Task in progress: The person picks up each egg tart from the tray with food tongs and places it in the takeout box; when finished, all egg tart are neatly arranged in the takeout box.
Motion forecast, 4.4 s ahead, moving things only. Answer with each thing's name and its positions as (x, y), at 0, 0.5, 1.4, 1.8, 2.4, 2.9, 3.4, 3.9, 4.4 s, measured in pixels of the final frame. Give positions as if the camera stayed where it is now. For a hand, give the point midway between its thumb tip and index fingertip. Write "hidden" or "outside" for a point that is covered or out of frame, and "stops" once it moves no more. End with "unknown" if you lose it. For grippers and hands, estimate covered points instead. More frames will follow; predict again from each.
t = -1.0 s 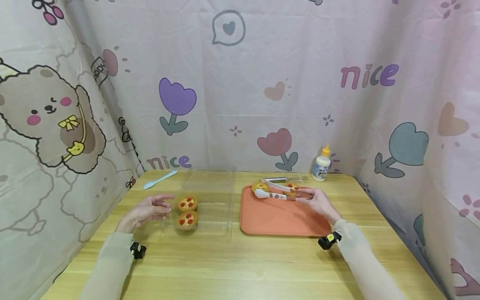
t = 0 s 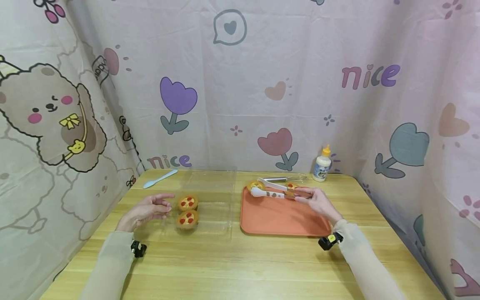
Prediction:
food tongs with white tips: (283, 191) (278, 190) (266, 190) (259, 192) (246, 195) (238, 198) stops
egg tart with yellow topping: (256, 187) (250, 186) (235, 187) (227, 191) (216, 197) (211, 202) stops
right hand: (291, 196) (287, 194) (274, 193) (265, 195) (250, 196) (242, 199) stops

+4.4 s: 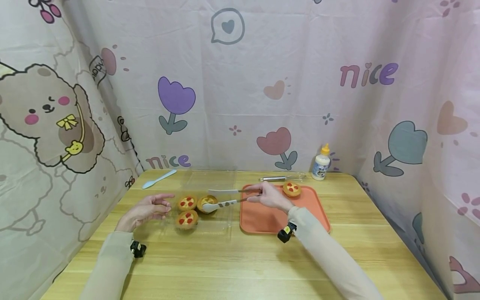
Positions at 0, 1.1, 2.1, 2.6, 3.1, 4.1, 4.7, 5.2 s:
food tongs with white tips: (237, 197) (247, 194) (275, 190) (285, 189) (294, 189) (314, 189) (320, 191) (318, 195)
right hand: (240, 197) (251, 195) (281, 193) (292, 192) (301, 193) (323, 194) (329, 196) (328, 198)

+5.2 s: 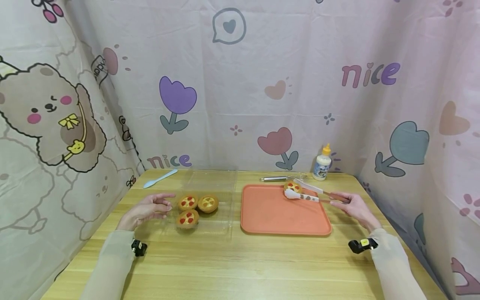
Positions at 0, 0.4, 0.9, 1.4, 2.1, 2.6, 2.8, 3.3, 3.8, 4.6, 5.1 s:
food tongs with white tips: (319, 195) (319, 194) (317, 195) (309, 193) (296, 193) (288, 193) (284, 194) (275, 195) (263, 198) (248, 204) (242, 204)
egg tart with red topping: (293, 189) (292, 189) (289, 190) (281, 187) (266, 188) (258, 191) (254, 192) (243, 193) (232, 200) (218, 213) (216, 217)
right hand: (329, 198) (329, 199) (326, 200) (317, 198) (306, 198) (297, 197) (293, 198) (284, 198) (271, 200) (253, 205) (247, 202)

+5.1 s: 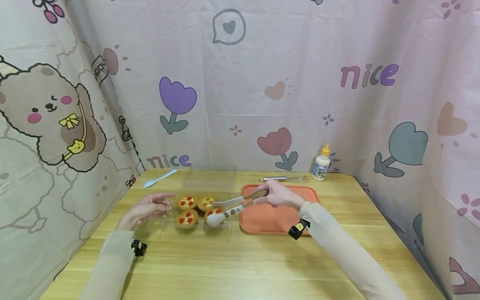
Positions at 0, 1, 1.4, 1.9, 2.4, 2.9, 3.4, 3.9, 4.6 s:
food tongs with white tips: (241, 204) (248, 202) (254, 200) (264, 196) (282, 192) (299, 191) (314, 192) (328, 193) (338, 197)
right hand: (246, 202) (256, 201) (260, 202) (272, 198) (289, 196) (308, 197) (322, 199) (337, 201) (345, 204)

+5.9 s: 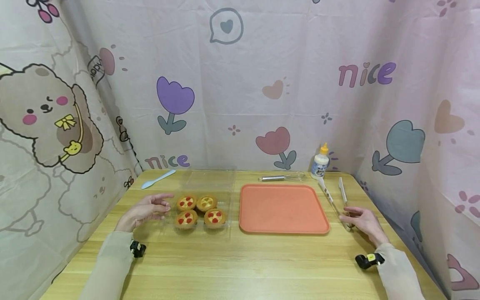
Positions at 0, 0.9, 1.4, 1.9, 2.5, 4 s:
left hand: (163, 204) (164, 198) (165, 190) (169, 186) (172, 185) (168, 186)
right hand: (340, 215) (309, 200) (273, 199) (243, 193) (227, 186) (226, 190)

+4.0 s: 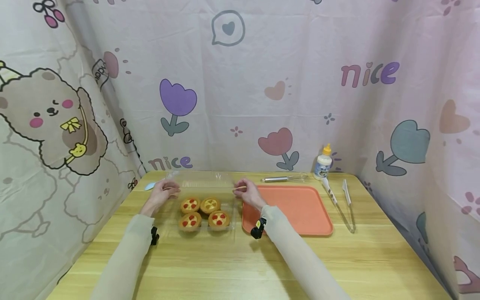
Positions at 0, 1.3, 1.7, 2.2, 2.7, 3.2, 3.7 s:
left hand: (171, 188) (166, 190) (164, 200) (161, 214) (158, 224) stops
right hand: (229, 191) (231, 190) (229, 196) (228, 209) (228, 224) stops

